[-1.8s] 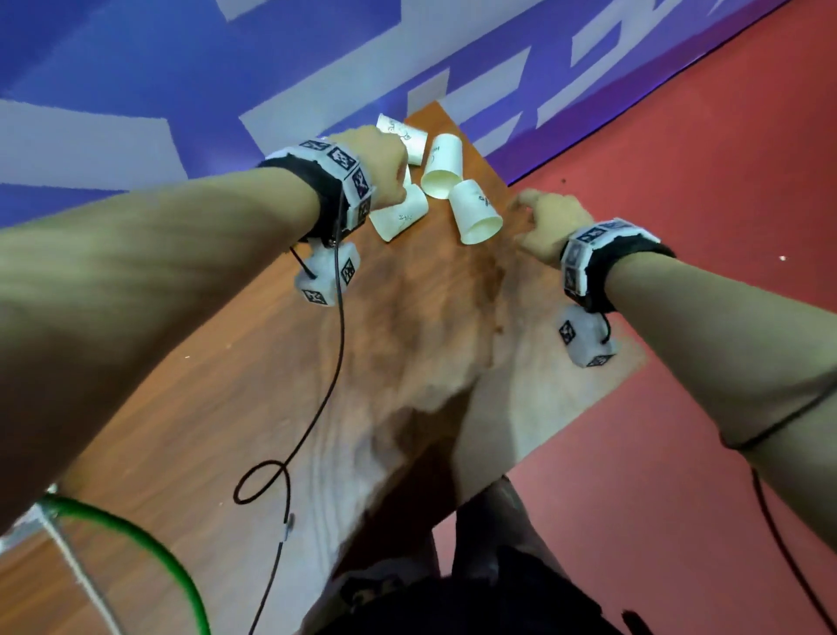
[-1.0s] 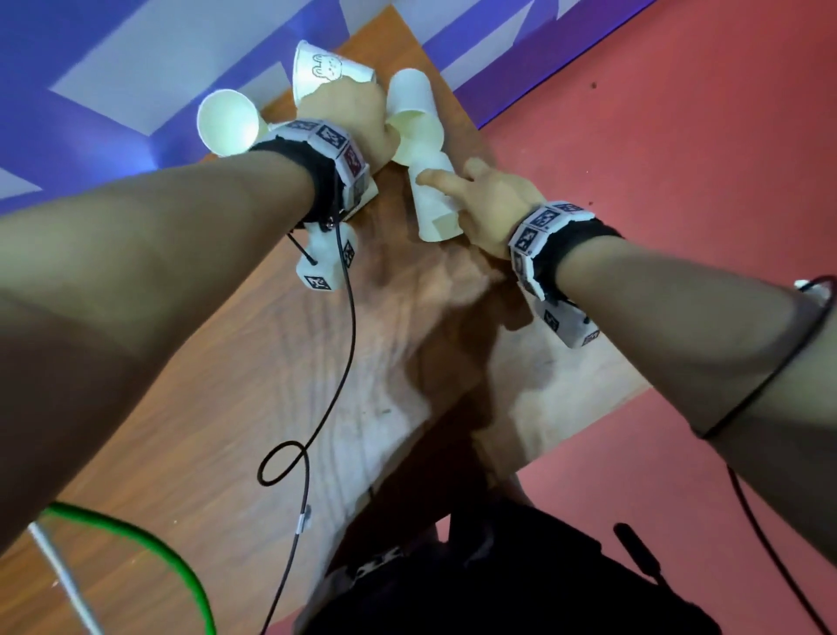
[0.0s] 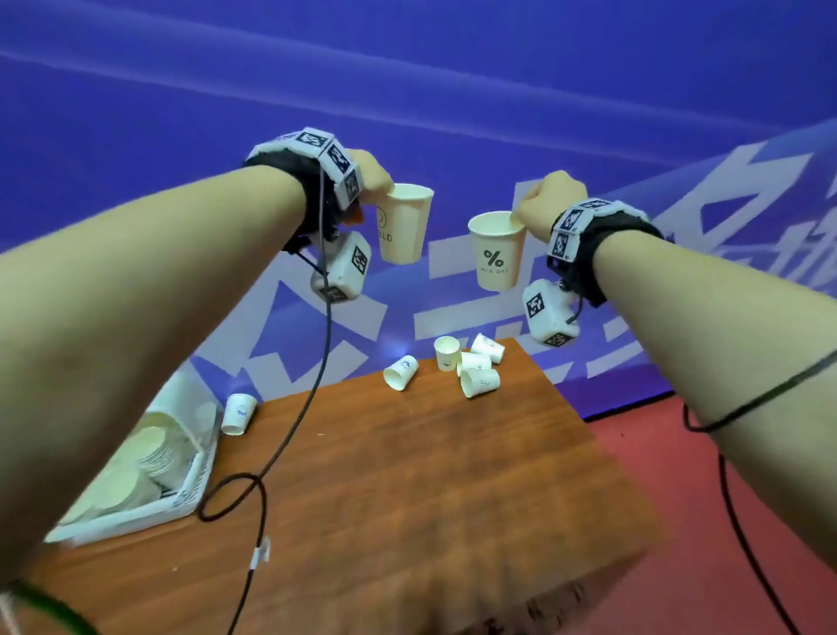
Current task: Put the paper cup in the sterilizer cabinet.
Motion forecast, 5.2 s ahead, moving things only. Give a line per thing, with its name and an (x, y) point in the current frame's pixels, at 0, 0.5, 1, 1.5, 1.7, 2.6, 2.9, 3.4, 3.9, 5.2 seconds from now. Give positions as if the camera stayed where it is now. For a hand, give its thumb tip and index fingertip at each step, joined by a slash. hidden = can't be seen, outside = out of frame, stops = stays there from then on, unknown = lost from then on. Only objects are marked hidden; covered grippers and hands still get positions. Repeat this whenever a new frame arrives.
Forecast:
white paper cup with round logo: (403, 223) (211, 316) outside outside outside (68, 510) stops
white paper cup with percent sign: (497, 249) (360, 323) (110, 374) (69, 453) (85, 465) (124, 474) (118, 492) stops
left hand: (372, 193)/(365, 207) (145, 284)/(136, 304) outside outside outside unknown
right hand: (532, 213)/(532, 219) (376, 280)/(376, 280) (99, 339)/(109, 348) (48, 425)/(61, 424) (74, 443)/(71, 443) (109, 464)/(110, 464) (128, 461)/(137, 468) (355, 421)/(358, 430) (570, 413)/(566, 423) (480, 387)/(488, 372)

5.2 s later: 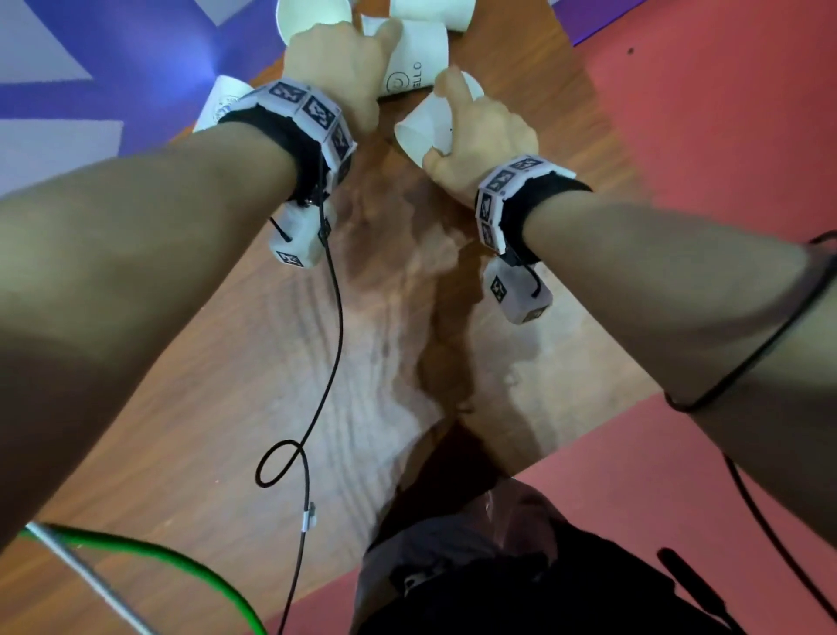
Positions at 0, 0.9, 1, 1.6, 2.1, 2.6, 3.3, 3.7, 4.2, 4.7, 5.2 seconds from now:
white paper cup with HELLO smiley: (408, 56) (420, 89) (420, 16) hidden hidden hidden outside outside outside stops
white paper cup with cartoon and dented rim: (434, 124) (516, 129) (555, 84) hidden hidden hidden outside outside outside outside outside
left hand: (369, 89)/(382, 20) (403, 43)/(359, 59) outside unknown
right hand: (433, 146)/(448, 88) (590, 114)/(575, 101) (704, 3)/outside unknown

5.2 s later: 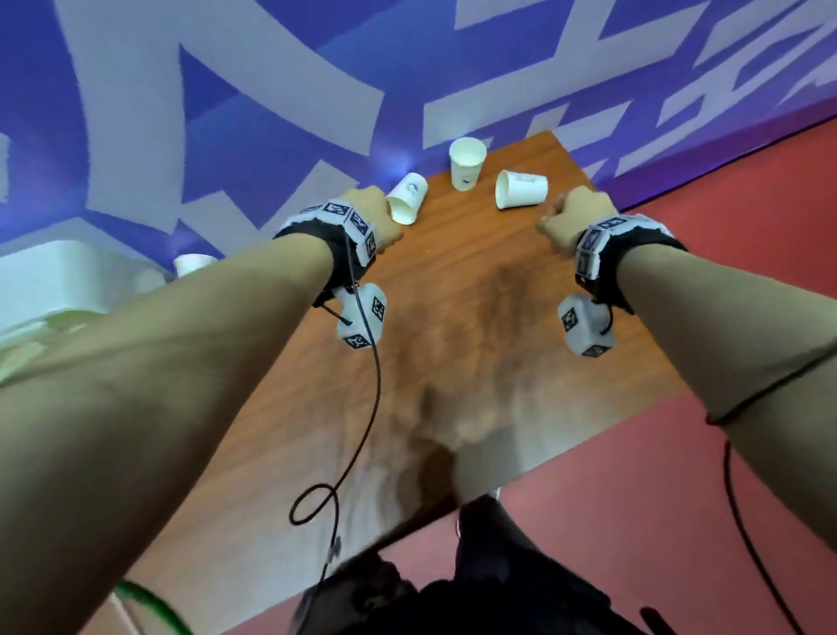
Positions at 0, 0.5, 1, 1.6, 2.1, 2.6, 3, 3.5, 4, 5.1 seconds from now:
white paper cup with dark drawing: (467, 162) (467, 162) (465, 176) (460, 109) outside hidden hidden outside outside hidden
white paper cup with rabbit drawing: (521, 189) (521, 189) (511, 181) (531, 153) outside hidden outside outside (55, 386) hidden
left hand: (395, 234)/(385, 245) (470, 188)/(452, 209) (465, 175)/(457, 196) (455, 106)/(425, 124) outside unknown
right hand: (544, 224)/(547, 234) (531, 196)/(552, 183) (509, 174)/(527, 161) (565, 109)/(558, 112) outside unknown

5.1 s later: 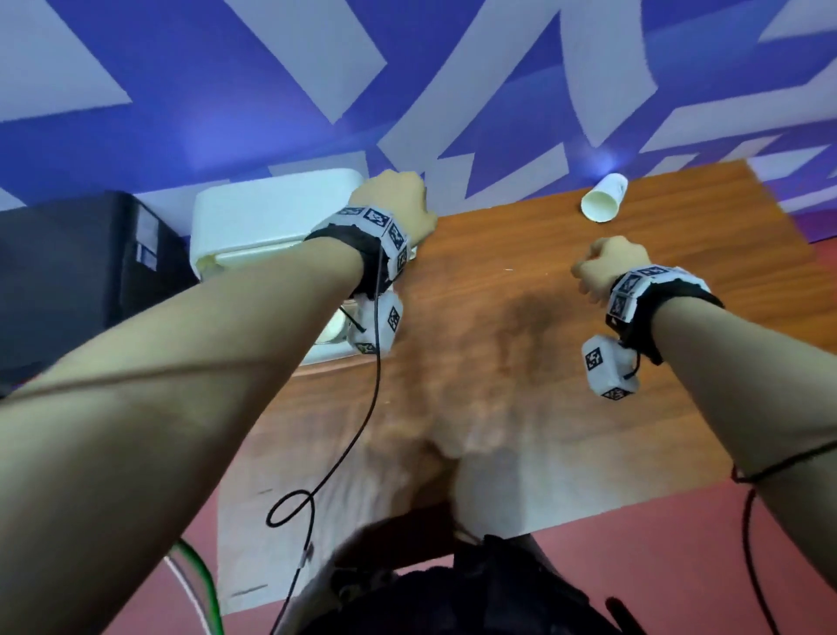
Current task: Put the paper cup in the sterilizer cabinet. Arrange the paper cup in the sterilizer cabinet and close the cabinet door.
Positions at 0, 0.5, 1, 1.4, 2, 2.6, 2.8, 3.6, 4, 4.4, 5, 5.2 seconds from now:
white paper cup with blue emblem: (604, 196) (604, 196) (606, 192) (567, 226) (441, 231) (289, 139) (274, 102) (335, 299) (343, 304) (321, 322) stops
white paper cup with blue emblem: (412, 228) (412, 228) (428, 224) (442, 221) (338, 223) (88, 130) (43, 116) (249, 313) (280, 325) stops
left hand: (423, 213)/(415, 218) (436, 221)/(423, 201) (438, 222)/(419, 220) (437, 210)/(426, 204) (283, 222)/(281, 216) outside outside (193, 317)/(187, 315) (227, 321)/(226, 326) (231, 341)/(221, 345) (297, 359)/(233, 314) (295, 347)/(232, 308)
right hand: (581, 271)/(579, 276) (622, 225)/(631, 196) (608, 211)/(608, 185) (600, 209)/(591, 206) (469, 203)/(459, 211) (323, 78)/(323, 103) (319, 12)/(315, 50) (364, 303)/(367, 292) (369, 306)/(364, 297) (343, 307)/(357, 298) (341, 346)/(376, 286) (327, 343)/(381, 276)

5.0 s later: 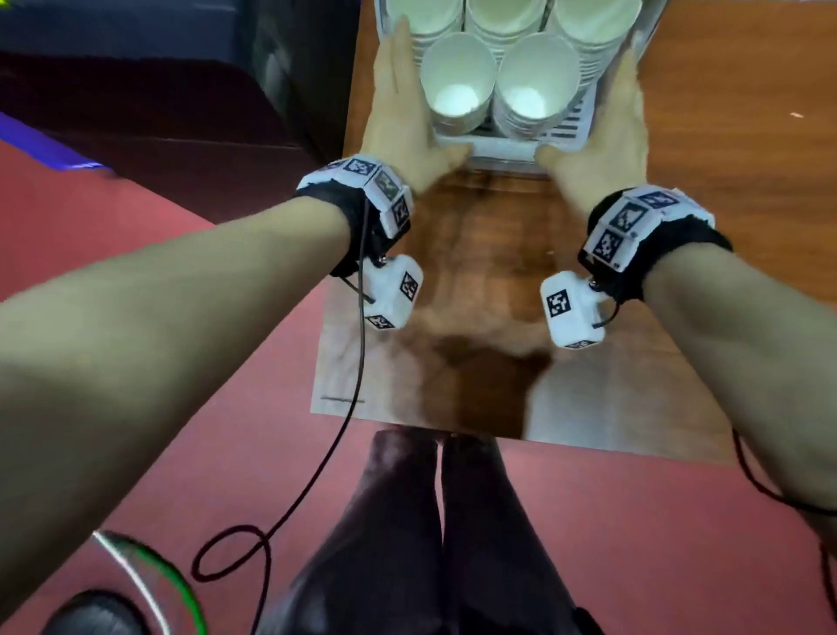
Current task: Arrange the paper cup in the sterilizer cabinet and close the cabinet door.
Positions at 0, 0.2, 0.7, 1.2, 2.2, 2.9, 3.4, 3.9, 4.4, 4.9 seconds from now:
left hand: (470, 142)/(397, 43) (471, 122)/(398, 33) (486, 111)/(396, 33) (499, 106)/(389, 22) (448, 53)/(401, 7) (507, 47)/outside (510, 73)/(389, 9) (479, 69)/outside (465, 67)/outside (460, 136)/(391, 62)
right hand: (537, 140)/(628, 52) (517, 130)/(637, 39) (505, 122)/(626, 25) (512, 118)/(628, 21) (520, 142)/(622, 1) (530, 80)/(641, 7) (568, 62)/(636, 7) (594, 73)/(630, 27) (600, 68)/outside (539, 132)/(602, 22)

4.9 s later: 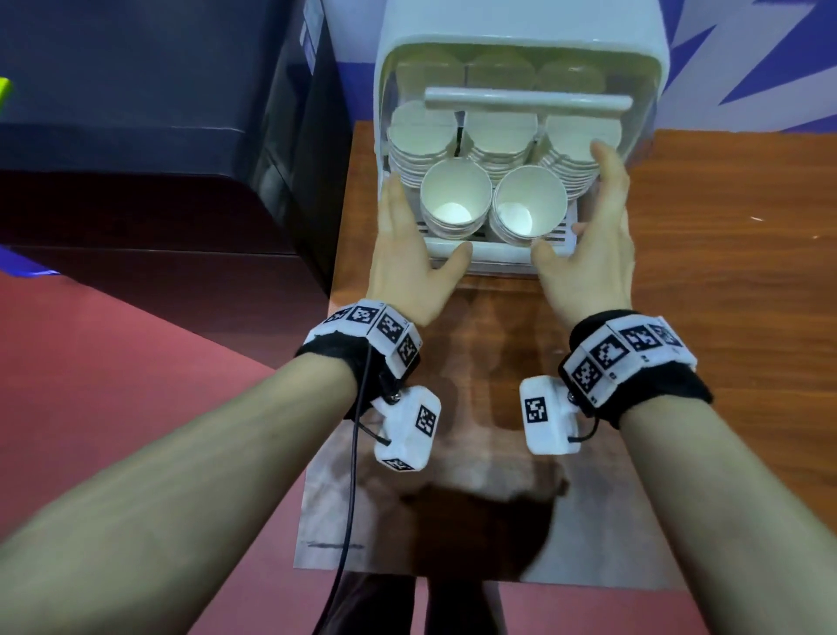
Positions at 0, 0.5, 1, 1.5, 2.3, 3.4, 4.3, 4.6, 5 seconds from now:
clear cabinet door with white handle: (524, 100) (524, 94) (514, 121) (513, 154) stops
left hand: (462, 242)/(390, 176) (465, 203)/(402, 81) (455, 231)/(420, 137) (450, 225)/(394, 155) (449, 235)/(415, 213) (464, 227)/(407, 172) (465, 224)/(405, 168) (469, 223)/(407, 165) (454, 222)/(396, 159)
right hand: (544, 237)/(598, 143) (567, 218)/(642, 97) (536, 253)/(613, 136) (537, 271)/(590, 194) (555, 238)/(555, 229) (518, 235)/(588, 189) (506, 219)/(539, 220) (505, 212)/(533, 221) (523, 218)/(548, 205)

